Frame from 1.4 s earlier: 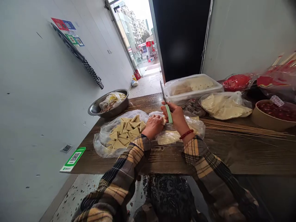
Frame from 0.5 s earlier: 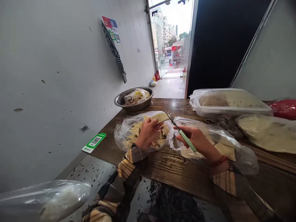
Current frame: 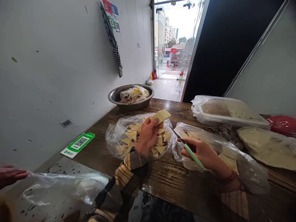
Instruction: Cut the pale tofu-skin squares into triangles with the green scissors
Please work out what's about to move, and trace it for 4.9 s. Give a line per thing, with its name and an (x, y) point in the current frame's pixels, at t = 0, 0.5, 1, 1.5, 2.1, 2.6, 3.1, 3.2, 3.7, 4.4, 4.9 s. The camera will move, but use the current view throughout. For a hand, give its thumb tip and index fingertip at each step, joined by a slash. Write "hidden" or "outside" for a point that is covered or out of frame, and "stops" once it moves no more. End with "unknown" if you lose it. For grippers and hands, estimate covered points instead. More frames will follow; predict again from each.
pale tofu-skin strip: (160, 117) (161, 119) (165, 121) (166, 122) (167, 123) (165, 125) (166, 127) (166, 127) (165, 128) (160, 121) (164, 122)
left hand: (160, 119)/(156, 117) (161, 121)/(157, 120) (164, 123)/(160, 121) (167, 125)/(162, 123) (169, 126)/(164, 124) (165, 123)/(165, 124) (168, 126)/(167, 126) (168, 126)/(167, 126) (168, 126)/(167, 127) (162, 123)/(161, 121) (166, 124)/(163, 122)

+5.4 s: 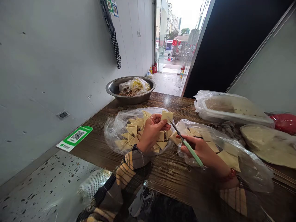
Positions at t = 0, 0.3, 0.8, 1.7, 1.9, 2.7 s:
pale tofu-skin strip: (167, 117) (166, 117) (168, 118) (167, 121) (167, 121) (170, 125)
left hand: (170, 119)/(165, 118) (167, 117)/(165, 119) (169, 120)/(168, 123) (166, 119)/(165, 123) (166, 120)/(165, 124) (169, 122)/(167, 127)

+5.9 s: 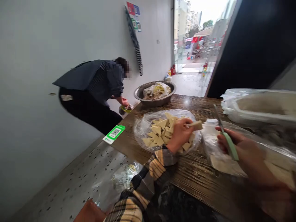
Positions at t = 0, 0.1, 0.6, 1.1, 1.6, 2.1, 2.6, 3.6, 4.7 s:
green-handled scissors: hidden (221, 133) (218, 134) (214, 136) (212, 141) (209, 142) stops
pale tofu-skin square: (196, 126) (191, 122) (191, 118) (187, 116) (185, 113) (187, 115) (190, 116) (189, 117) (191, 121)
left hand: (194, 127)/(193, 125) (192, 123)/(188, 122) (191, 119)/(184, 117) (186, 118)/(184, 116) (185, 115)/(180, 116) (190, 118)/(184, 117) (191, 119)/(186, 119) (191, 120)/(186, 119) (190, 119)/(187, 122)

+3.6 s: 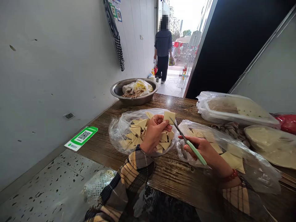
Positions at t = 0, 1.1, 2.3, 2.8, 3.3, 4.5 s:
green-handled scissors: (188, 142) (186, 142) (183, 142) (198, 132) (202, 131) (232, 136)
pale tofu-skin square: (169, 118) (171, 122) (169, 125) hidden hidden hidden
plastic bag of tofu-skin squares: (226, 154) (226, 154) (226, 154) (226, 154) (226, 154) (211, 147)
left hand: (171, 121)/(166, 120) (170, 119)/(167, 122) (168, 122)/(166, 126) (158, 119)/(160, 113) (173, 132)/(173, 126) (194, 134)/(186, 126)
right hand: (182, 147)/(178, 140) (181, 148)/(178, 138) (178, 146)/(174, 140) (192, 134)/(188, 129) (197, 132)/(191, 125) (230, 136)/(228, 130)

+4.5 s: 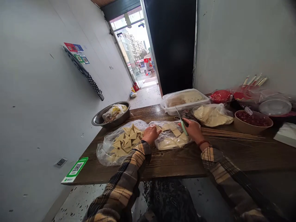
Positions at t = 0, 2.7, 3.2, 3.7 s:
green-handled scissors: (182, 122) (196, 115) (192, 114) hidden
plastic bag of tofu-skin squares: (171, 135) (174, 130) (173, 130) (175, 133)
left hand: (161, 131)/(156, 128) (183, 128)/(183, 122) (173, 108)/(171, 112) (180, 109)/(179, 112)
right hand: (179, 123)/(180, 119) (190, 114)/(191, 109) (186, 116)/(189, 110) unknown

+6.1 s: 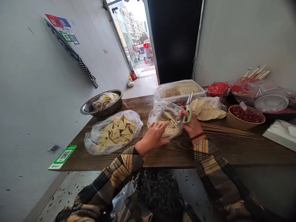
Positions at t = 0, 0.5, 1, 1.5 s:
left hand: (169, 143)/(169, 125) (167, 155)/(168, 152) (162, 142)/(160, 130) (160, 136)/(164, 131)

